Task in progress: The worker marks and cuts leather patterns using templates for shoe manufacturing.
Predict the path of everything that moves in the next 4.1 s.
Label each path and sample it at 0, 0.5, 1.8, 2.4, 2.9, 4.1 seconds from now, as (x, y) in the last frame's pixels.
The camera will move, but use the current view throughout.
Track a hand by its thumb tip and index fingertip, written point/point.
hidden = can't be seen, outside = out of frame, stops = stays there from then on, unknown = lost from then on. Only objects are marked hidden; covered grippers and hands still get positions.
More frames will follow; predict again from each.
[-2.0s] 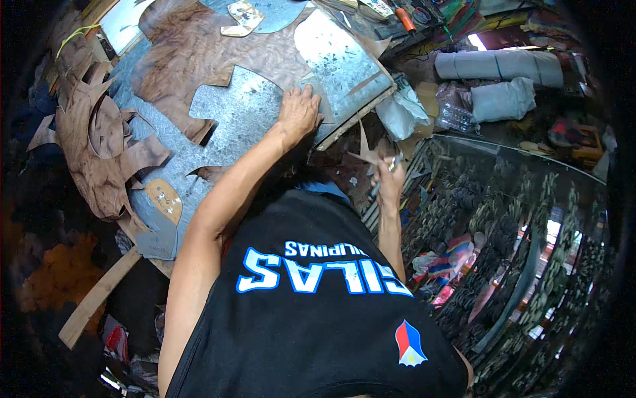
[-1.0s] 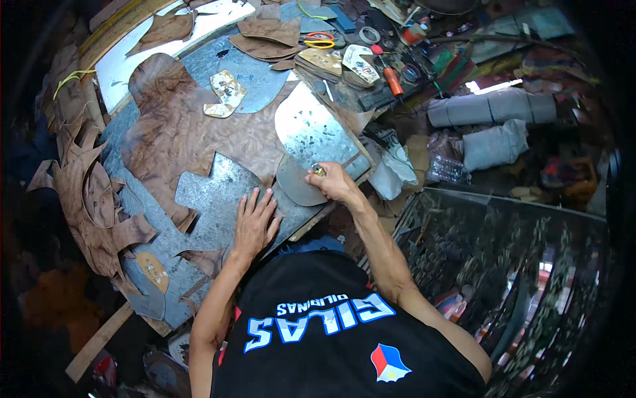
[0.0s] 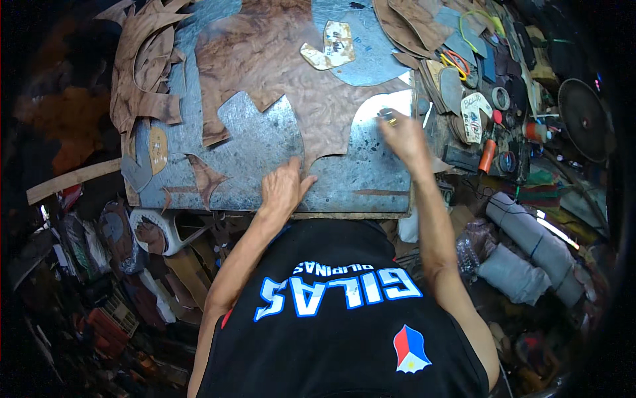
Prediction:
large brown leather hide: (273, 65) (272, 85) (270, 94) (256, 93) (268, 80) (285, 76)
metal-handled cutting knife: (387, 116) (341, 165) hidden (354, 135) (366, 141) (387, 103)
small worn L-shaped template: (334, 46) (334, 46) (351, 53) (282, 180) (290, 162) (307, 152)
left hand: (313, 175)/(296, 165) (272, 201)/(268, 197) (194, 156)/(184, 150) (215, 163)/(208, 147) (280, 206)/(281, 160) (289, 198)/(298, 158)
right hand: (384, 118)/(391, 111) (333, 167)/(339, 157) (358, 62)/(369, 37) (329, 158)/(298, 160) (367, 142)/(372, 123) (395, 77)/(397, 80)

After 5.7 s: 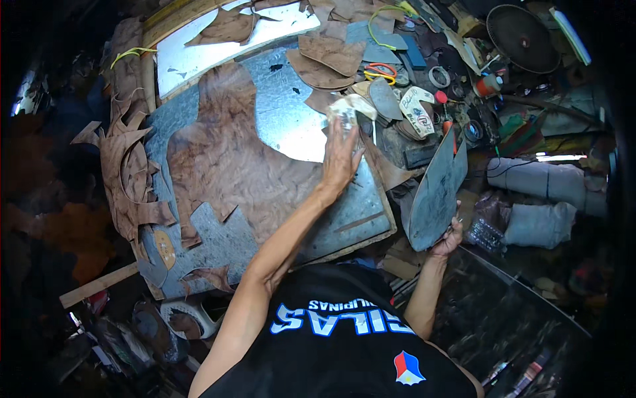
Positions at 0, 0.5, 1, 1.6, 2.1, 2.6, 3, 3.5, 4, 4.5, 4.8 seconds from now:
large brown leather hide: (231, 164) (231, 164) (231, 164) (231, 164) (231, 164) (231, 164) (231, 164) (231, 164) (196, 167) (193, 178) (193, 178)
metal-handled cutting knife: hidden (423, 222) (392, 189) (352, 207) (321, 197) (297, 171) (294, 158) (295, 163) (315, 170) (318, 205) (314, 202)
small worn L-shaped template: (348, 111) (335, 123) stops
large mushroom-shaped template: (437, 191) (401, 167) (340, 176) (280, 157) (267, 187) (250, 179) (248, 175) (248, 179) (250, 183) (253, 195) (251, 194)
left hand: (364, 154)/(358, 127) (156, 114)/(173, 111) (248, 173)/(238, 152) (257, 248)/(254, 238) (235, 212)/(227, 196) (230, 211)/(223, 199) (235, 216)/(226, 206) (232, 224)/(222, 212) (216, 227)/(205, 216) (237, 238)/(221, 225) (240, 239)/(222, 227)
right hand: (453, 220)/(456, 200) (430, 192)/(430, 170) (379, 181)/(377, 168) (345, 174)/(347, 165) (310, 202)/(315, 177) (290, 184)/(286, 154) (287, 169)/(280, 144) (290, 169)/(287, 148) (315, 177)/(316, 167) (310, 205)/(309, 188) (304, 203)/(303, 189)

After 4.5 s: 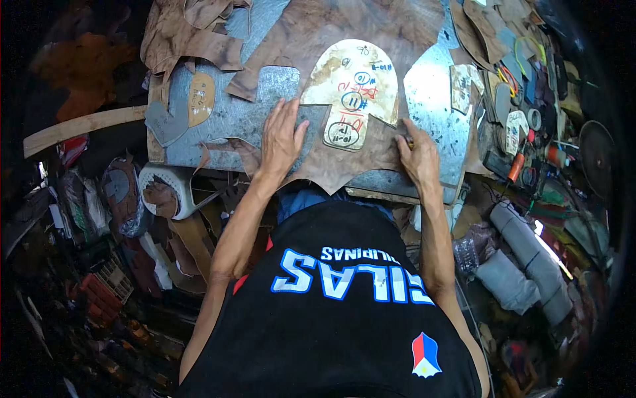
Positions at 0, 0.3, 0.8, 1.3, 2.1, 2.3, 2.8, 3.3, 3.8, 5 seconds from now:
metal-handled cutting knife: (408, 141) (405, 136) hidden hidden hidden hidden hidden (423, 155) (395, 74) hidden
left hand: (304, 123)/(295, 100) (307, 126)/(295, 102) (312, 129)/(294, 102) (313, 129)/(293, 102) (319, 133)/(297, 103) (320, 134)/(298, 104) (320, 134)/(298, 104) (317, 132)/(300, 104) (356, 112)/(343, 86) (354, 114)/(345, 89)
right hand: (402, 137)/(408, 121) (396, 130)/(400, 117) (397, 131)/(401, 118) (398, 131)/(401, 118) (398, 131)/(401, 117) (398, 131)/(402, 117) (397, 131)/(400, 116) (430, 122)/(425, 120) (394, 82)/(388, 61) (313, 82)/(302, 83)

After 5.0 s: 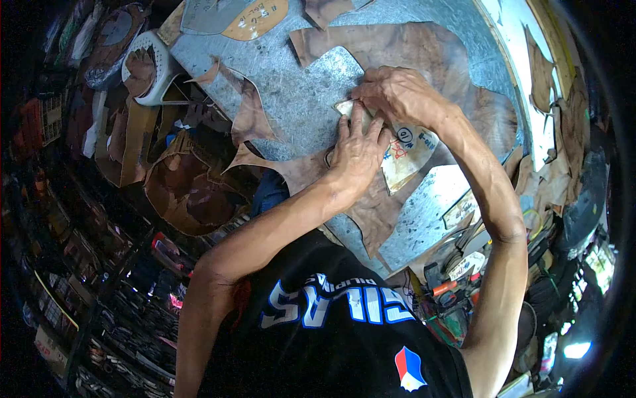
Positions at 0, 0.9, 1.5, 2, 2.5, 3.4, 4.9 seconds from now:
metal-handled cutting knife: hidden (412, 87) (425, 93) (432, 100) (441, 122) (432, 155) (384, 180)
right hand: (369, 102)/(359, 93) (417, 91)/(410, 82) (429, 96)/(423, 87) (438, 105)/(432, 94) (446, 125)/(442, 115) (436, 158)/(436, 150) (387, 192)/(389, 180)

